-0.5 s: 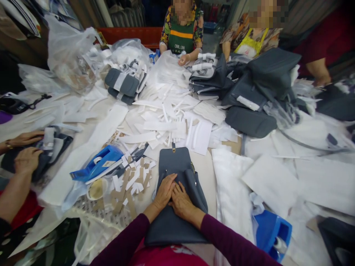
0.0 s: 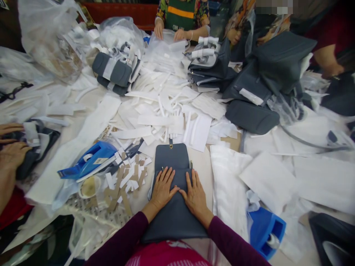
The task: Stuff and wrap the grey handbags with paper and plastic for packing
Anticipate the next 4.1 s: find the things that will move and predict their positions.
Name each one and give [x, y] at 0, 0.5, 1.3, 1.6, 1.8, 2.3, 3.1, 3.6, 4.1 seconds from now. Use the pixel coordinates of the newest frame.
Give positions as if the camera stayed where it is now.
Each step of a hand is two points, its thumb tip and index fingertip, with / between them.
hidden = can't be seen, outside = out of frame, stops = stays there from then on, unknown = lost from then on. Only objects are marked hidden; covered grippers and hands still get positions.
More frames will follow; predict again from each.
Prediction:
grey handbag with gold clasp: [173, 196] [174, 194] [174, 199] [174, 196] [174, 196] [173, 197] [173, 197] [173, 197] [176, 183]
left hand: [176, 187]/[176, 172] [175, 190]/[179, 179] [173, 199]/[181, 190] [171, 194]/[174, 183] [170, 190]/[169, 177] [171, 188]/[174, 177] [177, 194]/[181, 182] [177, 191]/[182, 180] [175, 187]/[179, 177]
right hand: [181, 189]/[187, 174] [180, 191]/[186, 174] [164, 176]/[158, 174] [169, 174]/[169, 172] [171, 170]/[170, 171] [180, 184]/[178, 173] [190, 197]/[187, 183] unknown

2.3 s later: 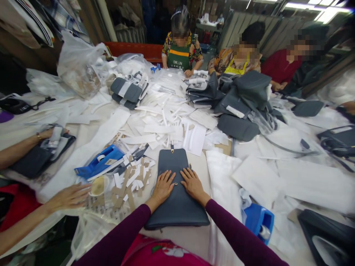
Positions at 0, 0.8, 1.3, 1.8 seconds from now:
grey handbag with gold clasp: [175, 192] [175, 192] [175, 193] [178, 181]
left hand: [173, 184]/[176, 175] [178, 190]/[182, 179] [179, 188]/[183, 178] [177, 185]/[180, 176]
right hand: [182, 181]/[180, 171] [190, 192]/[187, 180] unknown

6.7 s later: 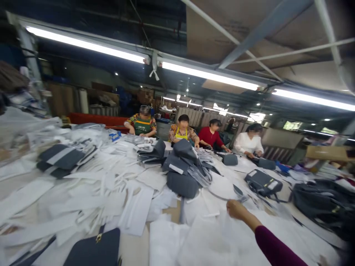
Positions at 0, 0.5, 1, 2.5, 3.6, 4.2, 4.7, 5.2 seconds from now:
translucent white tissue sheet: [221, 189] [157, 148] hidden outside outside outside outside outside
right hand: [232, 209]/[228, 211] [165, 141]/[167, 142] unknown

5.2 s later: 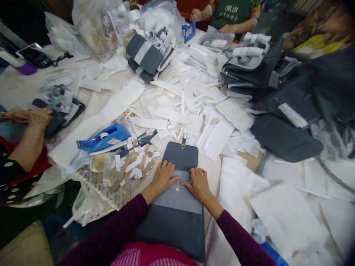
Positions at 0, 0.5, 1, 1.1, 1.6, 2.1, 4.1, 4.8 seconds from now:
translucent white tissue sheet: [177, 190] [178, 191] [177, 193] [176, 191] [176, 187] [175, 188] hidden [200, 168]
bluish-white paper sheets: hidden [261, 22] [261, 22] [261, 22] [261, 22] [261, 22] [261, 22] [270, 83]
left hand: [180, 178]/[174, 171] [172, 168]/[171, 168] [182, 192]/[185, 174] [182, 195]/[185, 174] stops
right hand: [182, 180]/[189, 174] [185, 184]/[182, 173] [185, 184]/[184, 174] [189, 181]/[188, 174] [196, 134]/[193, 133] [183, 138]/[177, 134] [255, 78]/[248, 83] [261, 96]/[273, 93]

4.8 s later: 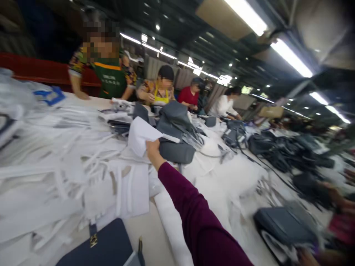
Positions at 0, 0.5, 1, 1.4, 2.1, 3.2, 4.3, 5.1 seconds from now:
translucent white tissue sheet: [132, 260] outside outside outside outside outside outside outside
bluish-white paper sheets: [144, 136] [223, 177] [227, 202] [229, 219] stops
right hand: [148, 143]/[154, 137] [234, 179]/[238, 166] unknown

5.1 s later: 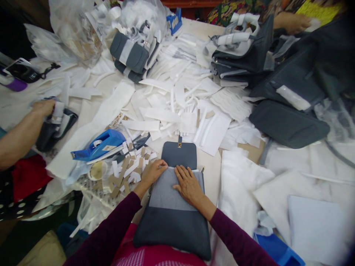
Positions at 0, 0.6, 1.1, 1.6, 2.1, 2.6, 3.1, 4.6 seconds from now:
grey handbag with gold clasp: [175, 202] [175, 202] [176, 201] [177, 206] [171, 223] [173, 196] [172, 226] [175, 222]
translucent white tissue sheet: [175, 189] [179, 189] [179, 189] [178, 191] [180, 196] [177, 198] [175, 201] [167, 201]
left hand: [167, 167]/[167, 168] [175, 181]/[179, 170] [178, 186]/[179, 171] [177, 189]/[178, 175] [177, 192]/[177, 180] [173, 203]/[179, 190] [169, 206]/[169, 183] [170, 203]/[162, 175]
right hand: [174, 185]/[175, 169] [176, 183]/[176, 170] [189, 155]/[184, 146] [180, 149]/[183, 143] [173, 179]/[172, 177] [176, 198]/[173, 194] [176, 195]/[180, 197] [179, 200]/[179, 200]

